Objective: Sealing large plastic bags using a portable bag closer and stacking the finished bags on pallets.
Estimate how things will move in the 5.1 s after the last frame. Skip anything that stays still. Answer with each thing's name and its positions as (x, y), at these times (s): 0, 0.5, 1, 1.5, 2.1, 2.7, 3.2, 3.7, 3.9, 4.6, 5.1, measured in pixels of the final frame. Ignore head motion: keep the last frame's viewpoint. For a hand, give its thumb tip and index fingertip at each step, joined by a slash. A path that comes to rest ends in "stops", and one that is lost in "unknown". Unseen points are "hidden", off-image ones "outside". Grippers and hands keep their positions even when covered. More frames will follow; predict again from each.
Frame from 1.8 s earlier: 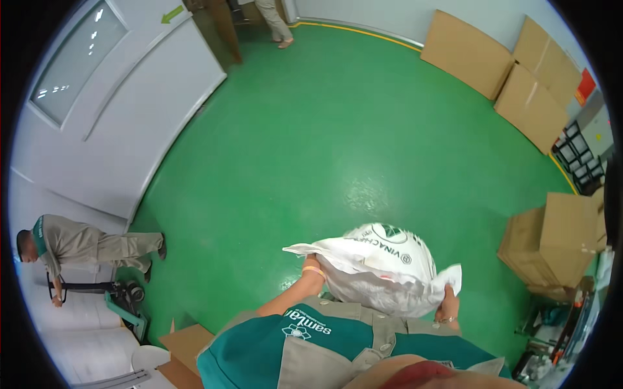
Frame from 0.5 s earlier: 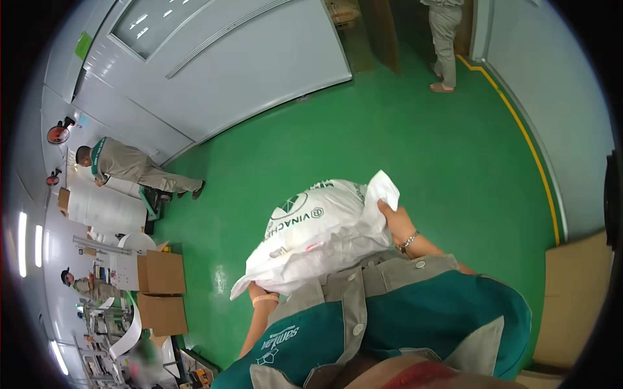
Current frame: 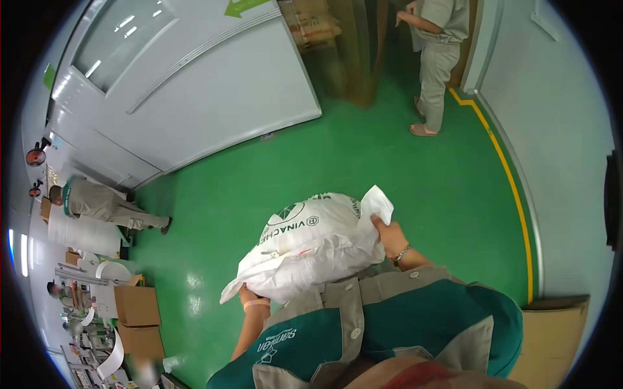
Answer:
white woven sack with green print: (310, 246) (323, 211) (287, 194) (314, 203) (371, 217) (316, 268) (243, 350) (242, 266) (235, 263) (163, 254) (173, 261)
yellowish plastic strip curtain: (355, 53) (355, 53) (355, 53) (355, 53) (355, 53) (355, 53) (199, 354) (58, 276) stops
left hand: (244, 274)/(253, 266) (246, 246)/(257, 241) (225, 222)/(235, 218) (249, 231)/(256, 226) (314, 251)/(316, 246) (264, 282)/(269, 276) (201, 355)/(205, 348) (195, 278)/(199, 272) (185, 274)/(190, 268) (155, 268)/(155, 264) (157, 290)/(160, 290)
right hand: (374, 212)/(373, 219) (392, 184)/(394, 196) (346, 164)/(348, 175) (370, 179)/(372, 187) (415, 197)/(410, 201) (366, 235)/(363, 238) (408, 361)/(415, 347) (379, 281)/(383, 276) (292, 270)/(295, 260) (188, 242)/(193, 236) (206, 244)/(210, 239)

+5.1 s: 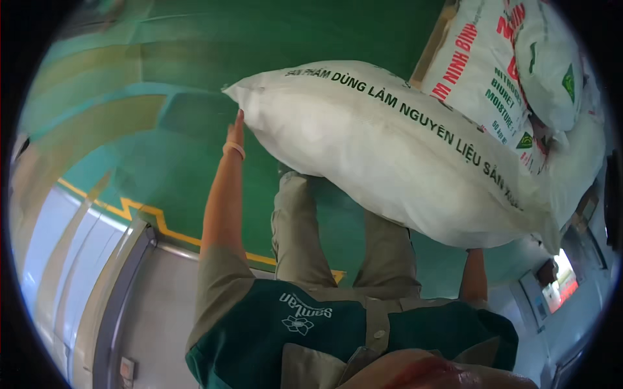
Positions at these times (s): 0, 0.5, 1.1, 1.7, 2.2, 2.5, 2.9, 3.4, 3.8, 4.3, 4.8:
white woven sack with green print: (389, 146) (486, 144) (563, 214) hidden hidden hidden hidden (603, 239) (599, 229) (609, 220) hidden
left hand: (235, 122)/(239, 123) (379, 78)/(375, 81) (576, 195)/(566, 186) unknown
right hand: (473, 224)/(476, 222) (512, 196)/(512, 196) (555, 241)/(552, 238) unknown

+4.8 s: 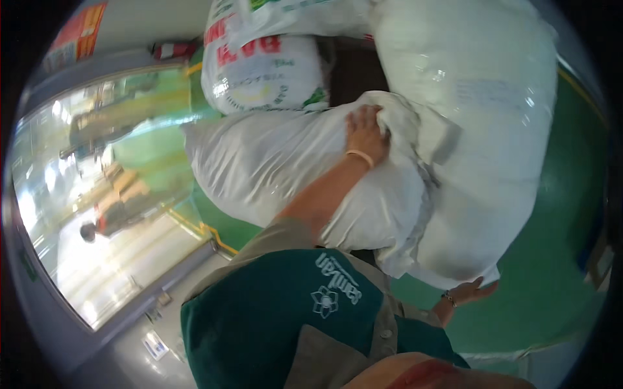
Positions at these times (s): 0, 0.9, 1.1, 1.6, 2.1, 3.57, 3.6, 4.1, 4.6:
white woven sack with green print: (316, 175) (176, 198) (173, 198) (153, 188) (172, 152) (247, 208) (248, 208) (257, 205) (266, 211)
left hand: (392, 133)/(382, 110) (151, 192)/(158, 190) (149, 191)/(155, 190) (140, 177)/(141, 171) (157, 142)/(156, 139) (236, 199)/(229, 188) (238, 198)/(231, 187) (247, 194)/(242, 184) (252, 199)/(248, 188)
right hand: (479, 280)/(487, 280) (210, 202)/(216, 195) (208, 204)/(213, 197) (169, 189)/(175, 187) (196, 141)/(199, 135) (284, 237)/(294, 236) (285, 236)/(294, 235) (301, 239)/(312, 237) (297, 245)/(304, 240)

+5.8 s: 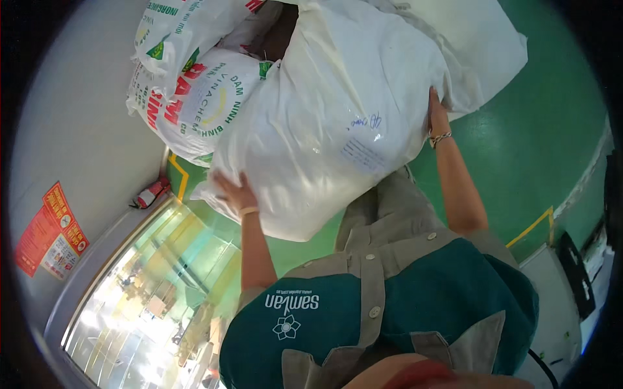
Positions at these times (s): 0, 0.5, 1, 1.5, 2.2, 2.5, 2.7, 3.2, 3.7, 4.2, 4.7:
white woven sack with green print: (326, 126) (280, 128) (294, 187) (380, 271) (532, 177) (508, 290) (490, 327) (508, 313) (528, 298) (550, 269) (578, 247)
left hand: (242, 170)/(216, 172) (198, 177)/(207, 185) (222, 247)/(218, 238) (267, 293)/(270, 285) (363, 275)/(368, 261) (366, 364)/(366, 354) (357, 384)/(358, 376) (364, 374)/(366, 364) (366, 368)/(368, 356) (371, 348)/(374, 334) (416, 299)/(421, 283)
right hand: (431, 88)/(427, 98) (355, 39)/(381, 22) (414, 140)/(421, 134) (475, 274)/(476, 260) (575, 182)/(572, 175) (556, 272)/(555, 263) (552, 292)/(551, 285) (559, 284)/(560, 274) (569, 280)/(569, 273) (577, 270)/(577, 260) (591, 267)/(591, 257)

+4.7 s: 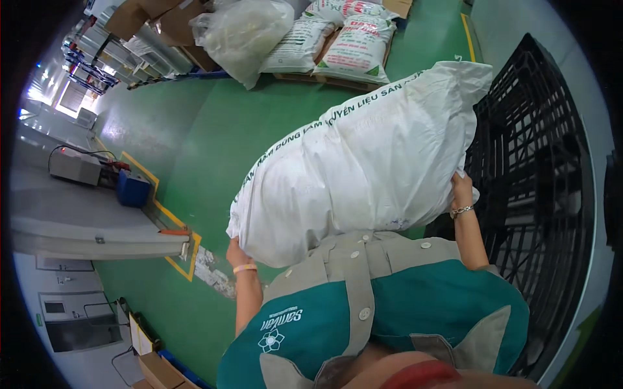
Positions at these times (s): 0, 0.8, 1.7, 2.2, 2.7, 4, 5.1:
white woven sack with green print: (360, 167) (389, 163) (398, 145) (403, 142) (395, 162) (420, 201) (415, 184)
left hand: (235, 236)/(242, 233) (266, 203)/(269, 203) (294, 211)/(297, 210) (321, 235)/(322, 235) (318, 280)/(318, 276) (407, 267)/(372, 298) (389, 240)/(356, 255)
right hand: (450, 170)/(447, 165) (482, 181)/(479, 178) (485, 133)/(481, 134) (474, 105)/(470, 109) (439, 91)/(437, 95) (425, 149)/(409, 132) (396, 170)/(377, 161)

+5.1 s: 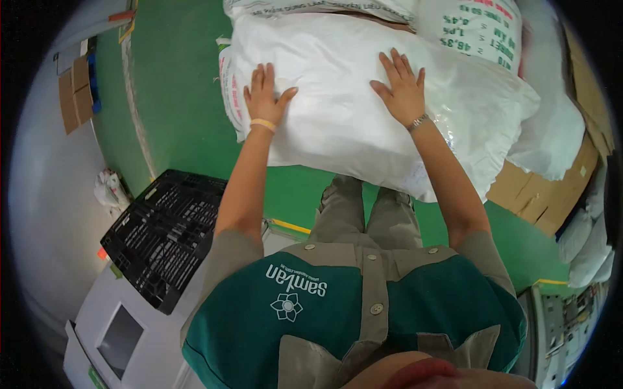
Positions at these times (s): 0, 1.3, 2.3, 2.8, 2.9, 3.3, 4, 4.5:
white woven sack with green print: (365, 107) (401, 115) (400, 124) (396, 126) (396, 128) (390, 130) (385, 134) (381, 131)
left hand: (300, 90)/(275, 65) (349, 64)/(341, 43) (335, 76)/(327, 70) (342, 52)/(332, 53) (331, 47)/(329, 49) (322, 55)/(328, 59) (322, 43)/(318, 42) (302, 39)/(304, 37)
right hand: (378, 85)/(385, 62) (438, 105)/(452, 82) unknown

